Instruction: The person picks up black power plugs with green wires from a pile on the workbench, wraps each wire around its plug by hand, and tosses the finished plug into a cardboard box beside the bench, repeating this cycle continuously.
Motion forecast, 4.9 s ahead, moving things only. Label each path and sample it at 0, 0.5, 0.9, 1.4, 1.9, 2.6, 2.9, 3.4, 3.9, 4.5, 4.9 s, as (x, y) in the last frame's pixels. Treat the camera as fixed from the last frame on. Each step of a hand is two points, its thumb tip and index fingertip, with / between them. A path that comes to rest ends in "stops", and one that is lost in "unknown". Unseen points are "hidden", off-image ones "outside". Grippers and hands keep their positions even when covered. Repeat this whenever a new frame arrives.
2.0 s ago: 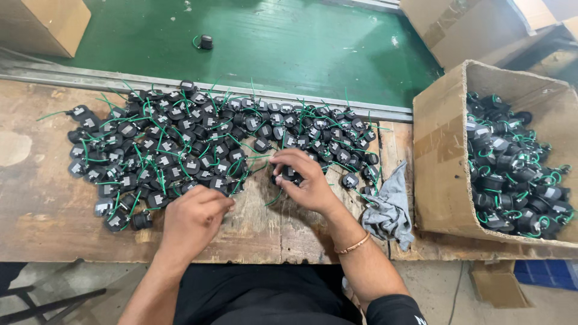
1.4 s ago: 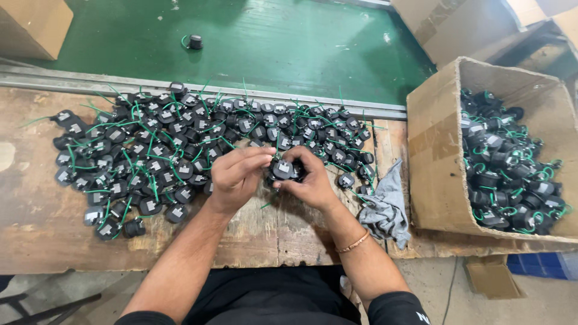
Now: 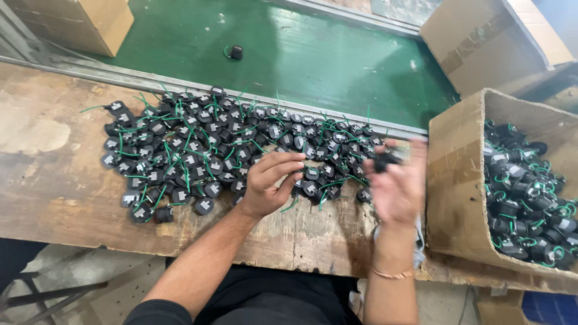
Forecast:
black plug with green wire: (387, 161) (503, 160) hidden hidden hidden hidden hidden hidden hidden hidden hidden
black plug with green wire: hidden hidden hidden hidden hidden hidden (297, 184) (300, 190) (305, 192) (325, 178) (325, 176)
left hand: (301, 174)/(301, 165) (300, 172)/(301, 162) (293, 165)/(295, 154) (309, 202)/(325, 187) (293, 172)/(301, 170) (294, 165)/(301, 165) (295, 162)/(294, 154) (297, 179)/(299, 174) (309, 187)/(294, 178) (275, 161)/(275, 152) (250, 136)/(253, 129)
right hand: (392, 172)/(415, 145) (488, 158)/(503, 150) (346, 160)/(348, 150) (356, 157)/(360, 144) (333, 165)/(332, 154) (330, 167)/(330, 162) (322, 172)/(332, 147) (292, 206)/(300, 186) (292, 198)/(295, 180) (314, 178)/(314, 163) (309, 177)/(312, 159)

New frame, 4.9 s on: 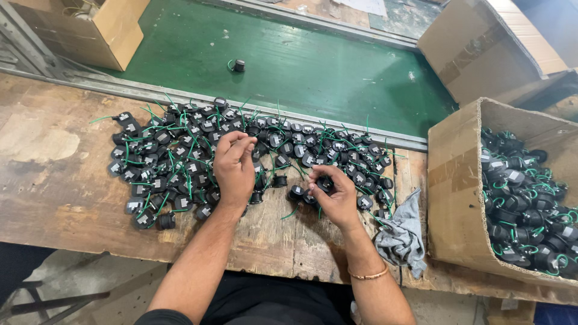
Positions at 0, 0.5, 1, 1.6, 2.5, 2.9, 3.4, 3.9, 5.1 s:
black plug with green wire: (325, 184) (300, 199) (296, 199) (303, 193) (327, 185) (326, 189) (293, 208) (307, 193) (301, 199)
left hand: (252, 145)/(254, 138) (291, 179)/(297, 176) (291, 177)/(292, 173) (286, 180)/(288, 174) (281, 192)/(263, 178) (270, 174)/(264, 170) (298, 193)/(297, 186) (296, 194)/(299, 185) (294, 193)/(294, 188)
right hand: (310, 185)/(313, 168) (290, 210)/(291, 186) (284, 221)/(290, 186) (296, 206)/(298, 182) (311, 186)/(314, 166) (310, 187)/(309, 179) (279, 220)/(283, 193) (295, 201)/(303, 185) (287, 211)/(304, 189)

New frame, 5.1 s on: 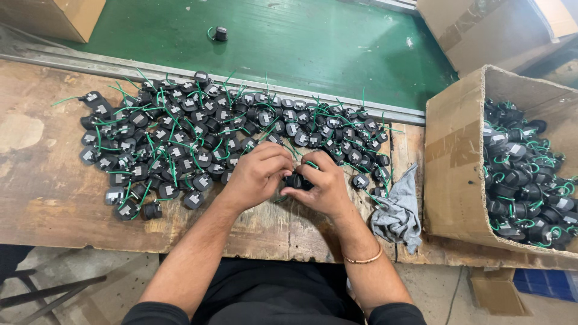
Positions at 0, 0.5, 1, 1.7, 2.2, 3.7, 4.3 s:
black plug with green wire: (294, 181) (295, 180) (296, 178) (429, 149) hidden hidden hidden
black plug with green wire: (272, 164) (272, 164) (272, 164) (272, 164) (272, 164) (290, 177) (322, 161)
left hand: (287, 174)/(287, 169) (288, 170)/(285, 164) (255, 146)/(253, 151) (265, 150)/(255, 132) (264, 149)/(264, 140) (292, 178)/(278, 173) (275, 173)/(270, 155)
right hand: (281, 193)/(298, 169) (281, 192)/(298, 173) (283, 192)/(299, 168) (463, 158)/(455, 149) outside (280, 191)/(288, 175) (309, 162)/(315, 145)

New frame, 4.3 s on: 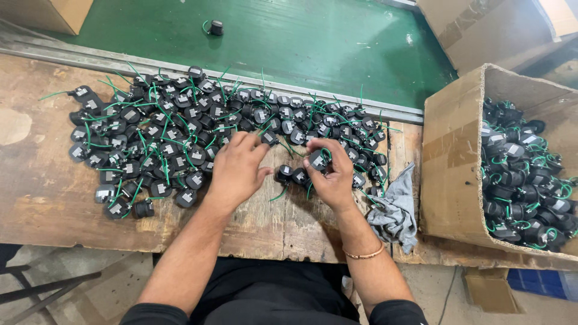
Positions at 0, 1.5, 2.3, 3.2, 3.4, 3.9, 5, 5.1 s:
black plug with green wire: (319, 160) (293, 171) (313, 161) (307, 170) (303, 173) (294, 181) (298, 186) (299, 186)
black plug with green wire: hidden hidden (232, 148) (264, 183) (271, 155) hidden hidden hidden
left hand: (270, 171)/(266, 153) (281, 172)/(283, 164) (254, 143)/(239, 142) (277, 164)/(269, 158) (268, 154)/(264, 148) (279, 180)/(286, 176) stops
right hand: (306, 161)/(312, 143) (286, 184)/(289, 160) (298, 168)/(307, 143) (295, 179)/(315, 139) (292, 183)/(311, 141) (288, 195)/(300, 143) (298, 197)/(293, 154) (297, 198)/(293, 153)

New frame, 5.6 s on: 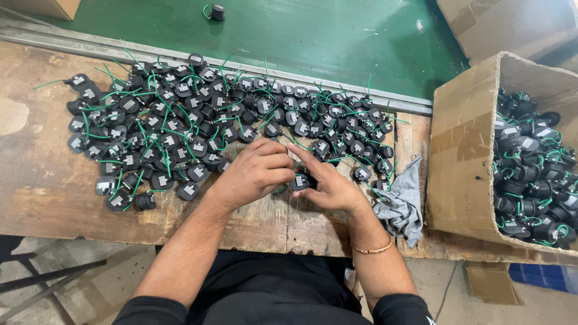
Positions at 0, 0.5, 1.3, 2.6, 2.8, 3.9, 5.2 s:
black plug with green wire: (300, 181) (304, 179) (300, 171) (302, 164) (299, 165) (293, 172) (299, 167)
left hand: (285, 183)/(288, 177) (287, 182)/(292, 175) (286, 167)/(288, 162) (287, 164)/(285, 158) (287, 162)/(288, 154) (278, 167)/(276, 167) (280, 163)/(280, 158)
right hand: (299, 194)/(291, 145) (302, 192)/(299, 143) (297, 180)/(304, 136) (297, 167)/(324, 127) (294, 168)/(319, 129) (286, 188)/(302, 144) (294, 180)/(310, 154)

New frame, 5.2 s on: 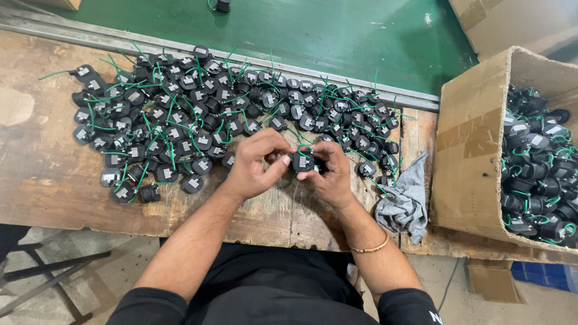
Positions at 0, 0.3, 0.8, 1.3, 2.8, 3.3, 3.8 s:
black plug with green wire: (303, 162) (300, 164) (300, 163) (309, 166) (312, 163) (377, 141) hidden
left hand: (285, 158)/(285, 152) (289, 159)/(285, 157) (284, 148)/(281, 150) (298, 174)/(300, 162) (301, 162)/(295, 158) (300, 159)/(297, 155) (311, 175)/(313, 169)
right hand: (297, 175)/(314, 149) (294, 178)/(309, 152) (295, 179)/(310, 152) (298, 185)/(308, 151) (297, 167)/(317, 155) (358, 136)/(393, 127) (546, 139)/(565, 123)

